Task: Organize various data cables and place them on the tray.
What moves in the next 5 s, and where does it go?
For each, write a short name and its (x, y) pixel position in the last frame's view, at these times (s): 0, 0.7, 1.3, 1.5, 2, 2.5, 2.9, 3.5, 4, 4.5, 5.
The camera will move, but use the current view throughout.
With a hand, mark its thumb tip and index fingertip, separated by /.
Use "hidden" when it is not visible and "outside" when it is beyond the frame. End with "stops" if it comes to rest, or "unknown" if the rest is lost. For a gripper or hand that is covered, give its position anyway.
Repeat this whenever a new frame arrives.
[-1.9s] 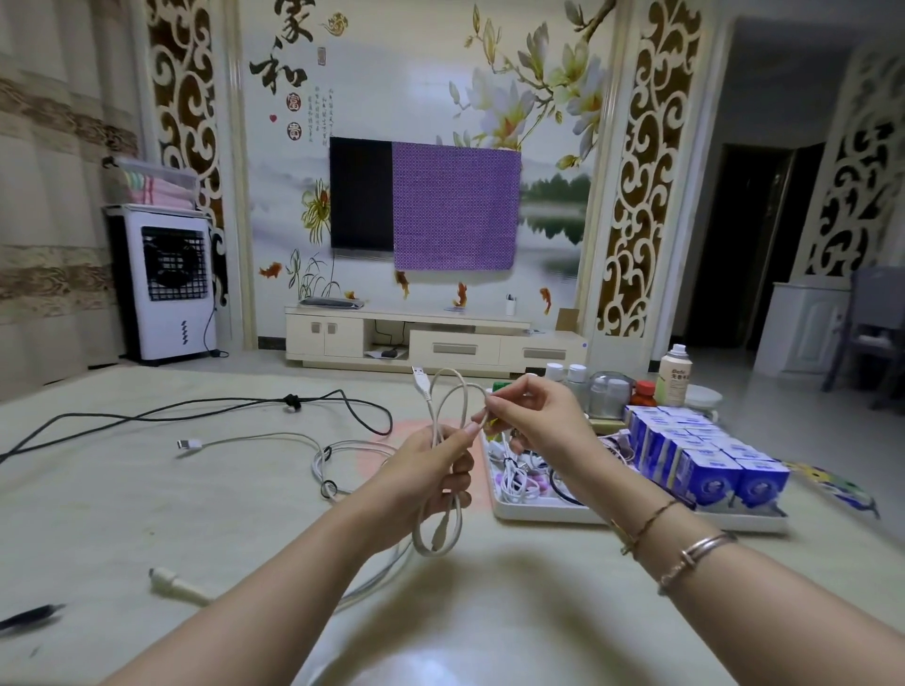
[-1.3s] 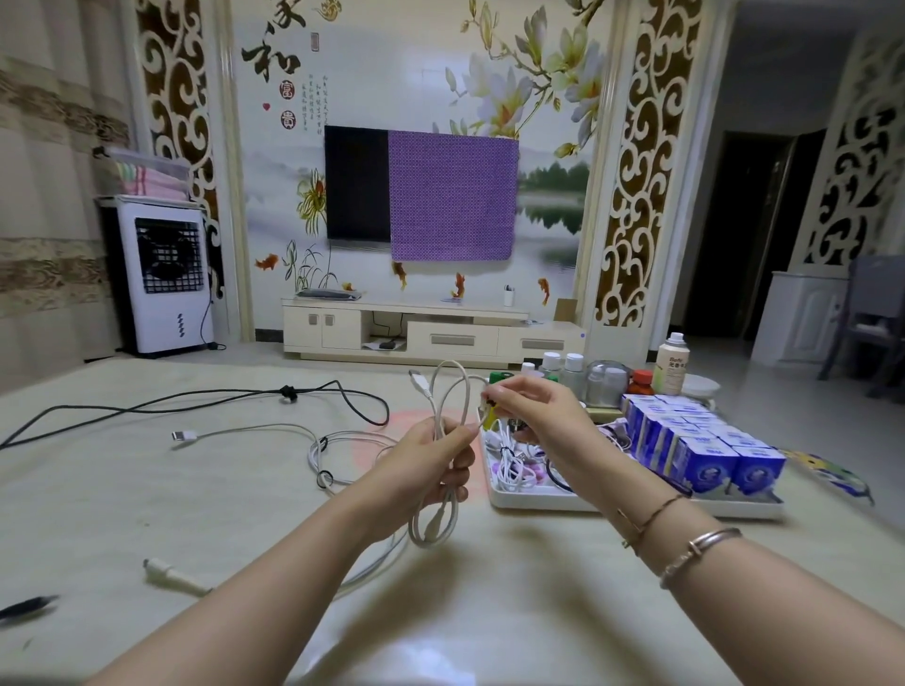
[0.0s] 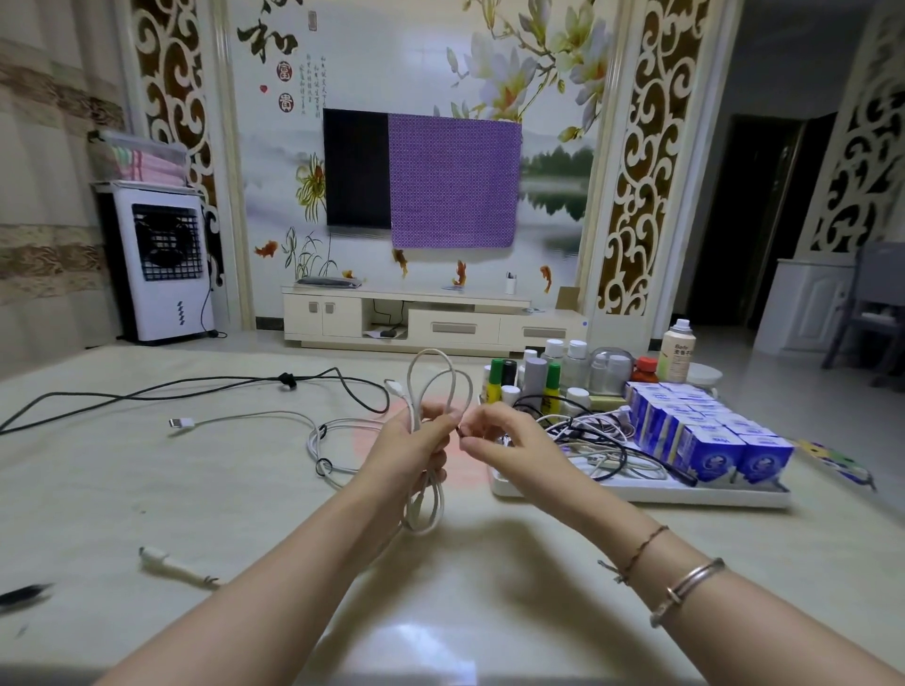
white data cable with black tie: (430, 438) (427, 440) (420, 422) (450, 418) (457, 465) (462, 479) (472, 475) (526, 434) (590, 412) (573, 431) (582, 430)
left hand: (460, 412)/(459, 411) (477, 431)/(465, 425) (438, 396)/(431, 400) (465, 406)/(462, 410) (433, 466)/(445, 473) (455, 516)/(434, 507) (505, 493)/(480, 464) (519, 436)/(502, 424) (576, 397)/(572, 402) (560, 426)/(557, 429) (416, 440)/(423, 421)
right hand: (457, 442)/(462, 443) (473, 450)/(479, 458) (507, 398)/(488, 374) (487, 377)/(483, 381) (463, 421)/(470, 400) (442, 493)/(452, 476) (492, 486)/(504, 473) (539, 426)/(552, 443) (618, 393)/(620, 364) (577, 432)/(575, 406) (475, 435)/(466, 416)

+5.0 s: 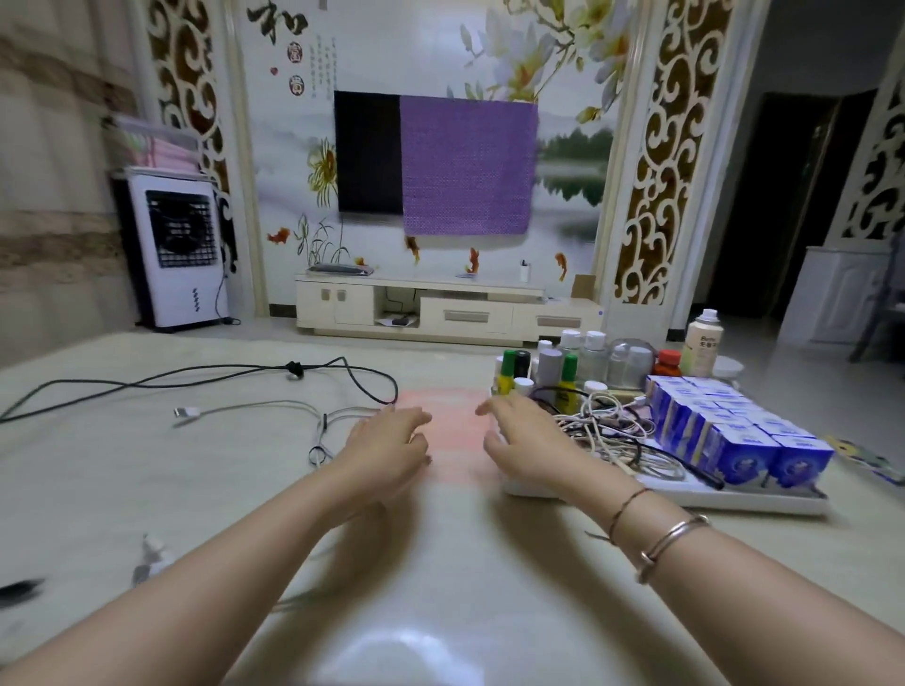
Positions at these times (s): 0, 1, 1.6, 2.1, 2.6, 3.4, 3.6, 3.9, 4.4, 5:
white data cable with black tie: (337, 431) (312, 510) (387, 419) (431, 417) (376, 401) (337, 431) (356, 420) (353, 424) (342, 415) (374, 384)
left hand: (425, 434)/(432, 414) (204, 505)/(215, 516) (286, 370)/(307, 400) (432, 389)/(434, 373) (377, 329)/(393, 358) (324, 359)/(327, 368) (384, 429)/(392, 419) (355, 419)/(360, 416) (323, 350)/(308, 366) (405, 375)/(397, 376)
right hand: (486, 429)/(478, 410) (263, 561)/(271, 552) (428, 370)/(423, 377) (440, 335)/(453, 345) (440, 410)/(415, 387) (400, 444)/(402, 438) (373, 426)/(384, 415) (392, 404)/(404, 388) (449, 362)/(440, 356) (371, 352)/(390, 344)

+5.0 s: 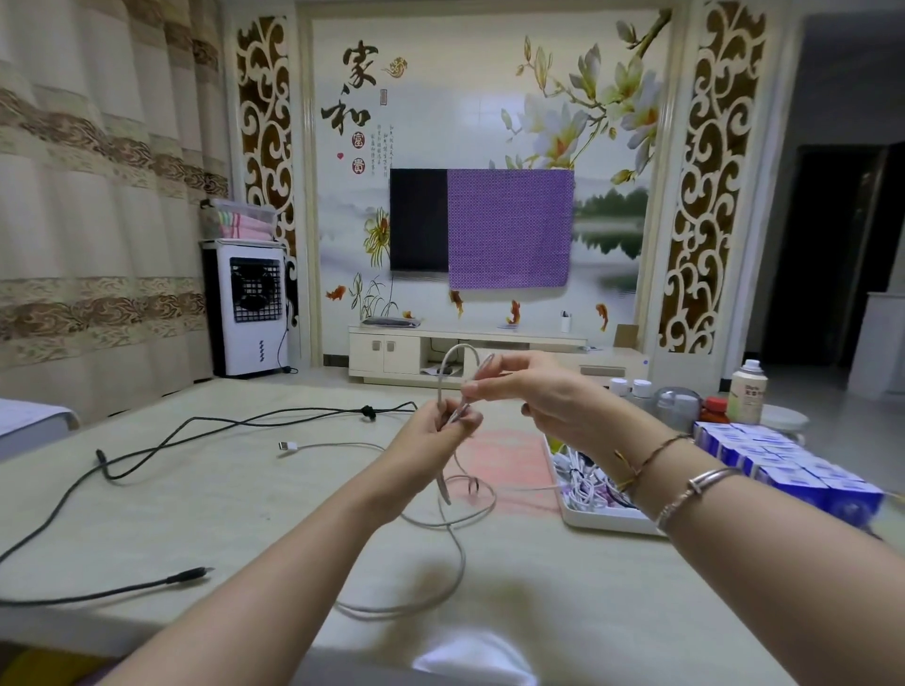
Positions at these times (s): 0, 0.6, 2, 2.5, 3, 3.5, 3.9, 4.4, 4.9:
white data cable with black tie: (458, 421) (407, 412) (448, 461) (436, 437) (451, 460) (451, 454) (456, 453) (463, 451) (454, 450)
left hand: (485, 413)/(478, 414) (407, 374)/(414, 389) (448, 439)/(440, 453) (450, 422)/(429, 420) (454, 429)/(461, 446) (459, 433)/(473, 448) (464, 432)/(470, 446) (471, 431)/(479, 443) (462, 428)/(468, 435)
right hand: (462, 394)/(479, 388) (449, 457)/(438, 492) (500, 399)/(498, 404) (478, 398)/(478, 402) (470, 415)/(472, 407) (494, 423)/(492, 423) (484, 426)/(484, 424) (496, 420)/(498, 416) (497, 413)/(493, 401)

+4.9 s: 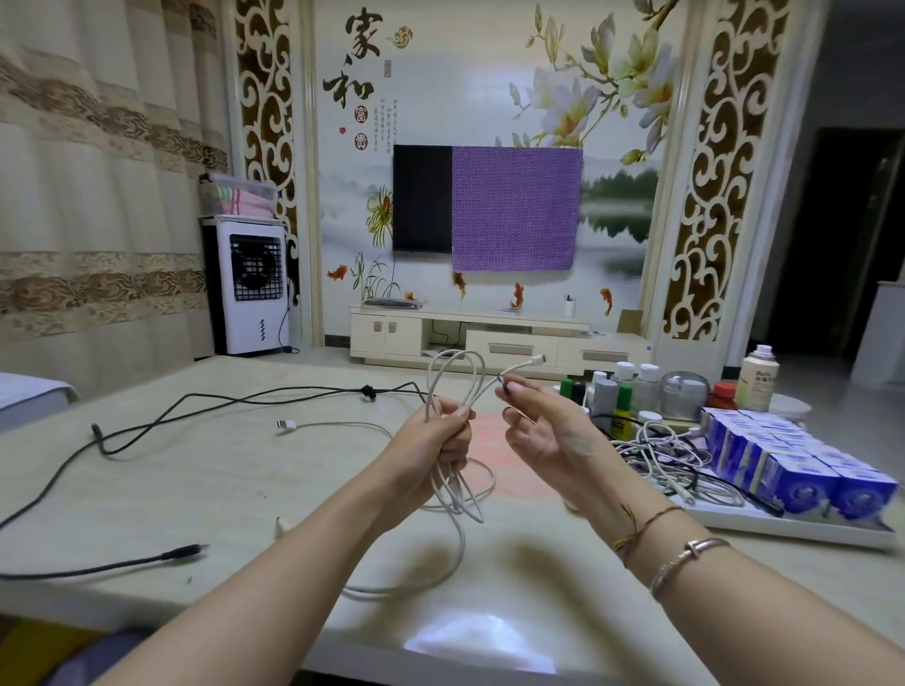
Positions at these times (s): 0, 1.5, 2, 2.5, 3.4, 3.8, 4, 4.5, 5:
white data cable with black tie: (455, 431) (454, 424) (444, 417) (463, 433) (497, 446) (553, 433) (627, 416) (652, 448) (637, 454)
left hand: (464, 409)/(470, 416) (464, 411)/(458, 430) (461, 408)/(447, 422) (493, 449)/(472, 446) (506, 462)/(501, 452) (548, 443)/(546, 427) (608, 423)/(609, 404) (650, 473)/(651, 444) (459, 445)/(477, 432)
right hand: (501, 394)/(497, 381) (521, 412)/(496, 417) (524, 379)/(496, 386) (527, 404)/(517, 366) (531, 441)/(545, 438) (602, 441)/(603, 436) (646, 412)/(658, 415) (674, 475)/(653, 439) (544, 453)/(522, 425)

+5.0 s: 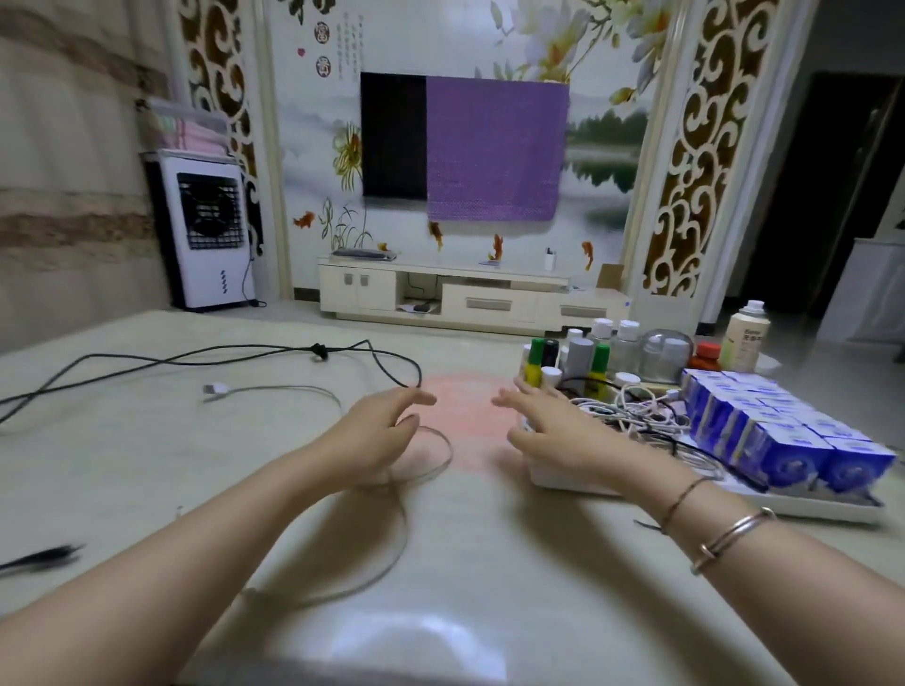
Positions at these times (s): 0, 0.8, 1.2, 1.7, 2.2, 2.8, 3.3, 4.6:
off-white USB cable with black tie: (393, 484) (316, 483) (319, 488) (347, 487) (435, 352) (428, 320) (394, 347) (391, 381)
left hand: (414, 414)/(437, 399) (230, 487)/(196, 484) (251, 442)/(246, 446) (247, 406)/(254, 403) (429, 349)/(439, 368) (400, 320)/(424, 329) (409, 350)/(426, 354) (409, 388)/(407, 404)
right hand: (512, 424)/(489, 391) (373, 478)/(353, 462) (314, 513)/(336, 497) (389, 518)/(392, 519) (475, 290)/(468, 296) (483, 303)/(473, 331) (409, 369)/(420, 403) (456, 376)/(465, 377)

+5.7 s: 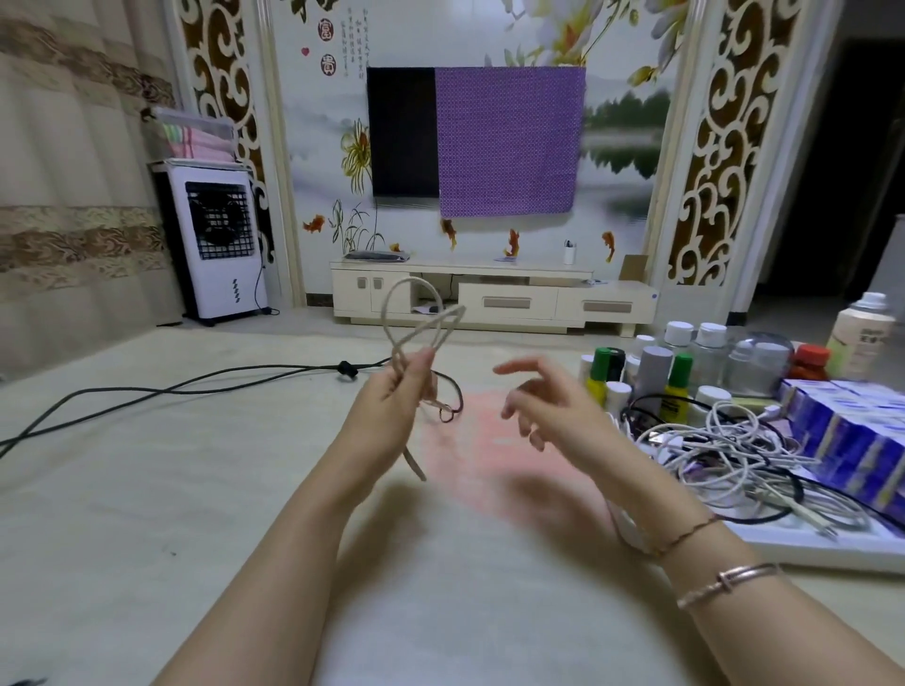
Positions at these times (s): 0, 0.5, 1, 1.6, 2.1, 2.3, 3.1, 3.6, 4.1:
off-white USB cable with black tie: (417, 361) (376, 386) (403, 437) (457, 447) (457, 436) (440, 420) (449, 428) (425, 420) (442, 417)
left hand: (429, 346)/(433, 390) (385, 337)/(376, 378) (406, 403)/(392, 431) (481, 410)/(473, 435) (503, 448)/(501, 433) (477, 430)/(472, 420) (467, 410)/(476, 425) (437, 400)/(444, 420) (458, 401)/(459, 418)
right hand: (512, 395)/(495, 370) (483, 459)/(458, 469) (461, 455)/(485, 456) (493, 431)/(497, 423) (490, 401)/(499, 396) (488, 436)/(485, 427) (487, 423)/(495, 423) (501, 415)/(515, 439) (515, 367)/(505, 350)

